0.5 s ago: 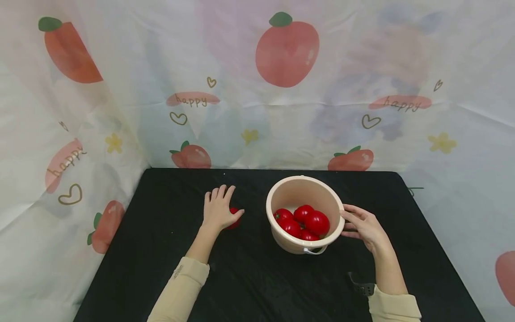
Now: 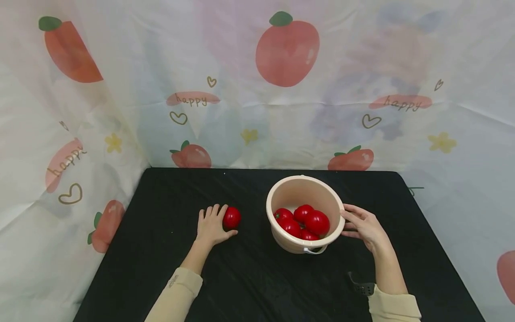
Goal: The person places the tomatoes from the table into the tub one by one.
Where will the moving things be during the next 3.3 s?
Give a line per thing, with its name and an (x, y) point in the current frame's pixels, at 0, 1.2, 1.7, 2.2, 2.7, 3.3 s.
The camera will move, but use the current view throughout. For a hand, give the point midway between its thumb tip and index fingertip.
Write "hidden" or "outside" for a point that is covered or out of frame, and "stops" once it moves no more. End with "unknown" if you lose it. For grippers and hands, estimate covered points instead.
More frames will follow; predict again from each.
red tomato: (231, 217) (241, 201) (275, 186) (297, 196) (301, 206) (298, 208)
left hand: (242, 217) (252, 199) (283, 185) (306, 196) (310, 205) (309, 206)

